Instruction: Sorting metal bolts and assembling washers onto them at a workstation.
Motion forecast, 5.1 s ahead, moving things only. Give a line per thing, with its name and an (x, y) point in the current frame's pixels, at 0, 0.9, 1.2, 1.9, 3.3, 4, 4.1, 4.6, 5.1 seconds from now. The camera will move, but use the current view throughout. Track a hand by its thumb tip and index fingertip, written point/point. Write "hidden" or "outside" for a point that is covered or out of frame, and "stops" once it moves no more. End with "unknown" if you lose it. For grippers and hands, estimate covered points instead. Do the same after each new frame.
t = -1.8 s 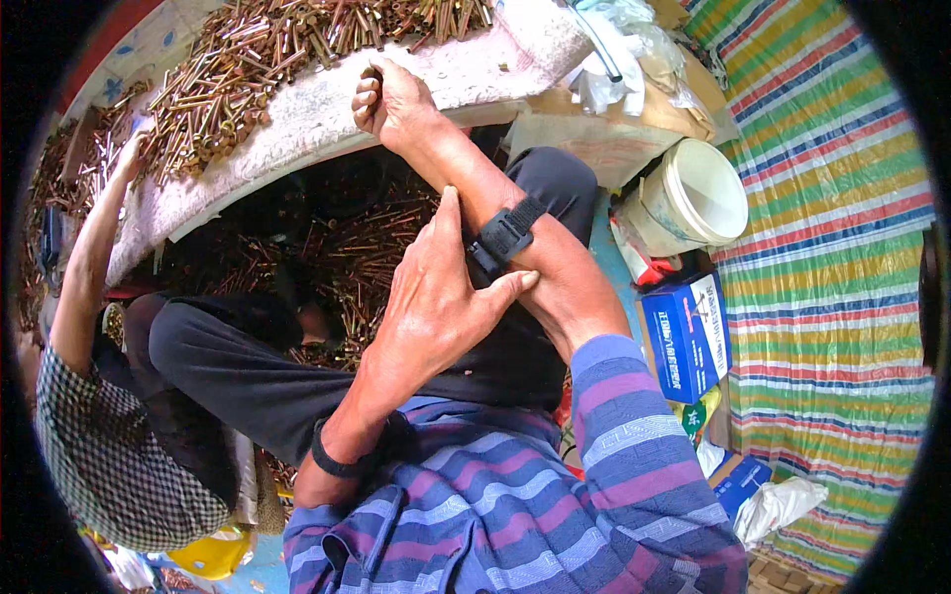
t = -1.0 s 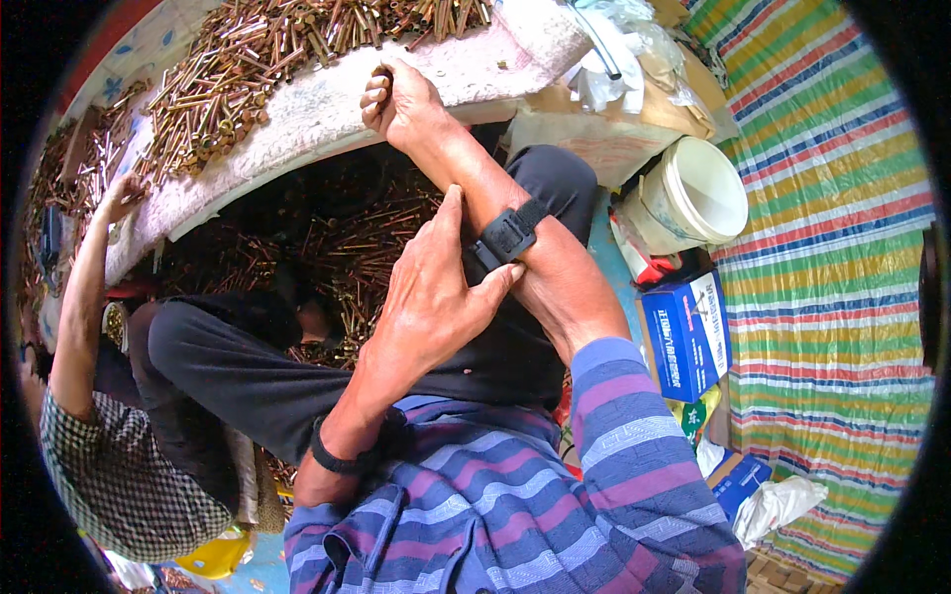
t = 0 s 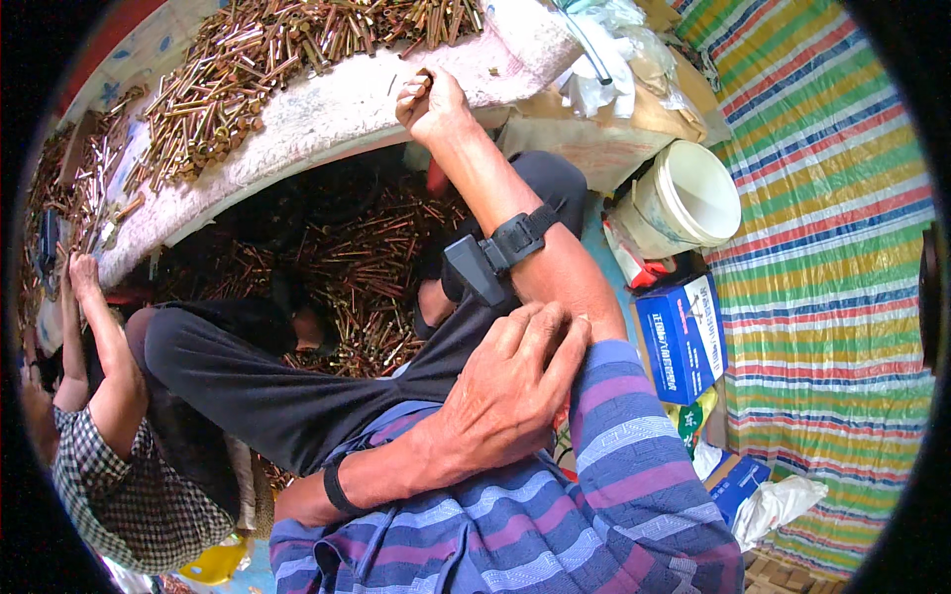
left hand: (546, 384)/(579, 322) (552, 366)/(568, 297) (553, 377)/(578, 305) (556, 373)/(579, 300) (551, 390)/(586, 325) (564, 301)/(546, 335) (563, 294)/(548, 330) (558, 284)/(549, 329) (557, 289)/(551, 334)

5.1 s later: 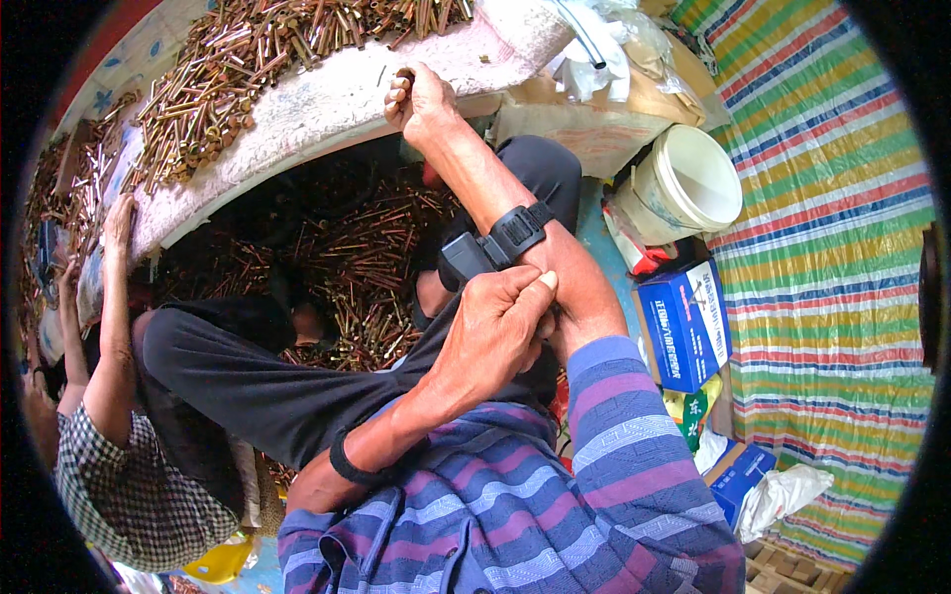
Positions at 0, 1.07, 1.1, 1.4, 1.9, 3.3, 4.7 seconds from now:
left hand: (552, 274)/(548, 321) (559, 274)/(548, 317) (558, 273)/(548, 317) (544, 278)/(551, 314) (514, 293)/(525, 297) (216, 232)/(216, 219) (216, 227)/(217, 229)
right hand: (406, 62)/(403, 72) (400, 65)/(397, 80) (400, 66)/(397, 81) (402, 66)/(400, 82) (417, 66)/(417, 78) (356, 207)/(360, 181) (380, 214)/(390, 197)

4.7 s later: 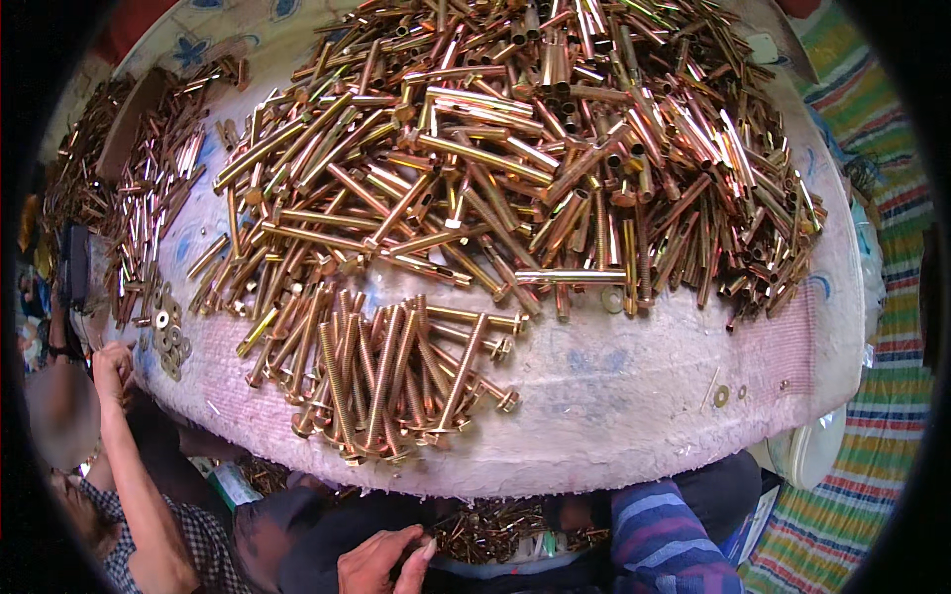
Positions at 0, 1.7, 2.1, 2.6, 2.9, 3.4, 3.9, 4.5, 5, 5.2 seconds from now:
handful of small brass nuts: hidden hidden (574, 441) (614, 518) (653, 391) (602, 335) (609, 347) (612, 351) (632, 372) (632, 372)
left hand: (428, 548)/(418, 531) (439, 557)/(434, 535) (434, 551)/(437, 530) (436, 543)/(438, 523) (434, 544)/(434, 524) (438, 544)/(436, 525) (448, 521)/(443, 505) (452, 509)/(448, 496) (557, 473)/(523, 443) (565, 434)/(532, 408)
right hand: (567, 414)/(581, 387) (574, 395)/(585, 381) (561, 412)/(550, 420) (592, 496)/(587, 500) (624, 364)/(621, 361) (590, 339)/(615, 308) (601, 350)/(632, 319) (605, 376)/(615, 316) (848, 286)/(855, 261) (855, 296)/(864, 282)

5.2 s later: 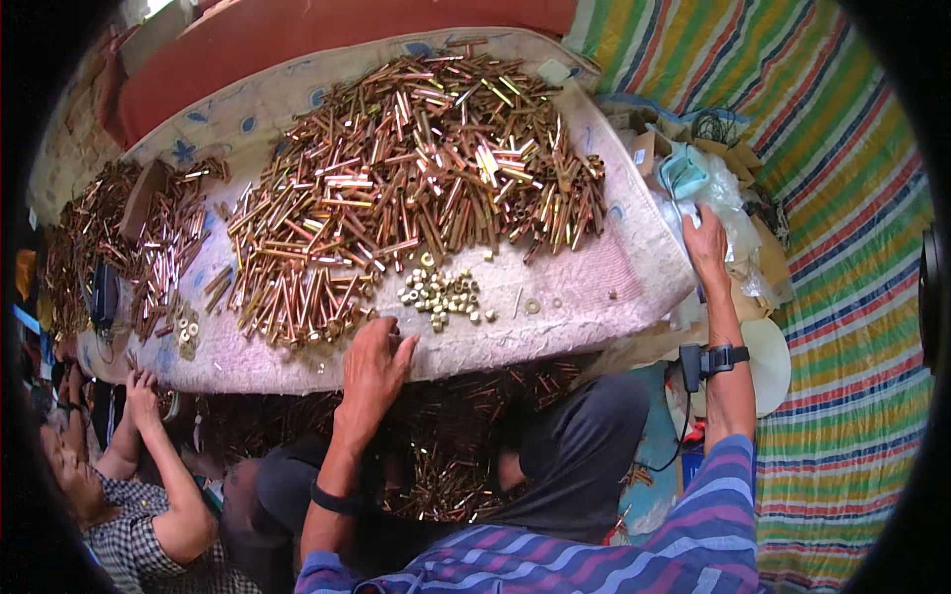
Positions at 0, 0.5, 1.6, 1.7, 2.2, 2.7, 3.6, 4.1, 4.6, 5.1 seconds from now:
small hand rake with blue-grey handle: (688, 215) (679, 220) (532, 110) (529, 113) (537, 150) (552, 181) (485, 90) (484, 115) (503, 167) (462, 82)
left hand: (413, 339)/(393, 329) (406, 322)/(391, 307) (407, 320)/(395, 304) (409, 320)/(397, 303) (407, 318)/(396, 303) (409, 323)/(396, 305) (419, 322)/(403, 306) stops
right hand: (683, 214)/(695, 201) (687, 237)/(697, 232) (526, 97)/(523, 106) (525, 99)/(522, 113) (529, 135)/(530, 155) (550, 175)/(542, 181) (476, 87)/(478, 98) (473, 114)/(483, 127) (500, 170)/(501, 171) (448, 77)/(456, 92)

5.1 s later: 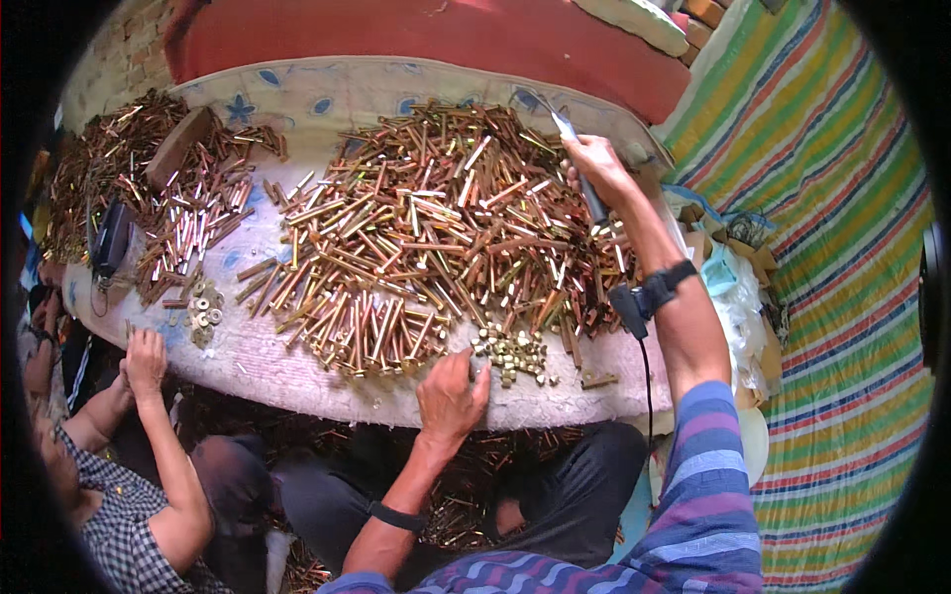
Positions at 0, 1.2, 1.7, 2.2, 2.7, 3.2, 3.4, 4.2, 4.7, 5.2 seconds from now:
small hand rake with blue-grey handle: (574, 148) (556, 238) (554, 256) (660, 272) (688, 303) (653, 252) (643, 266) (653, 277) (616, 278) (631, 284)
right hand: (562, 139)/(562, 155) (543, 235)/(541, 222) (557, 263)/(553, 234) (652, 274)/(646, 271) (678, 312)/(672, 315) (640, 246)/(633, 262) (630, 260)/(627, 280) (647, 276)/(641, 292) (601, 267)/(600, 285) (623, 284)/(617, 294)

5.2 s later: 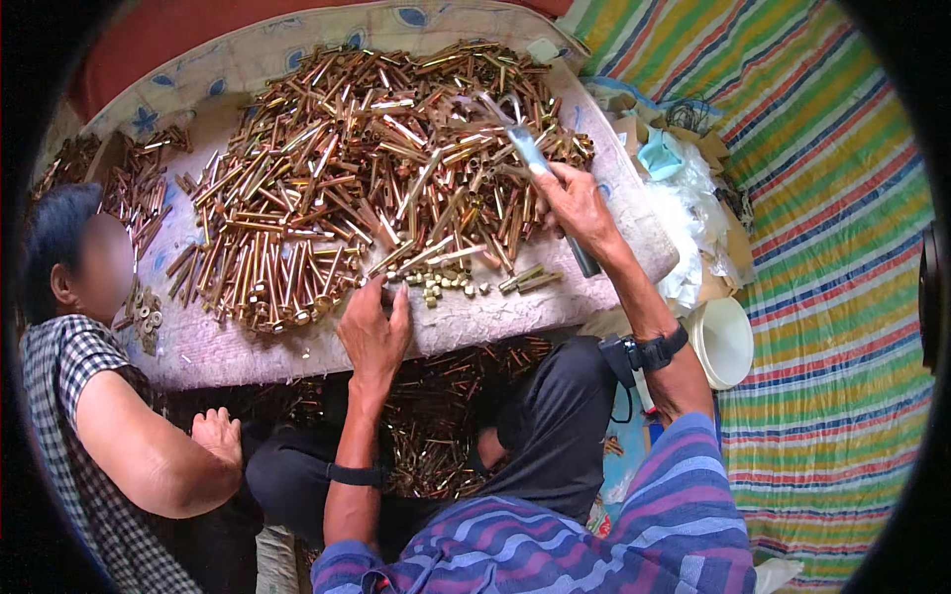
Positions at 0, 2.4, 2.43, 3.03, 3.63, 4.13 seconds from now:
small hand rake with blue-grey handle: (535, 163) (595, 202) stops
left hand: (401, 292)/(384, 279) (344, 350)/(331, 337) (343, 349)/(330, 337) (297, 318)/(317, 326) (303, 313)/(316, 317) (305, 314)/(319, 314)
right hand: (540, 172)/(538, 186) (314, 264)/(351, 257) (308, 265)/(349, 253) (299, 270)/(336, 264) (303, 259)/(338, 270) (316, 250)/(353, 258)

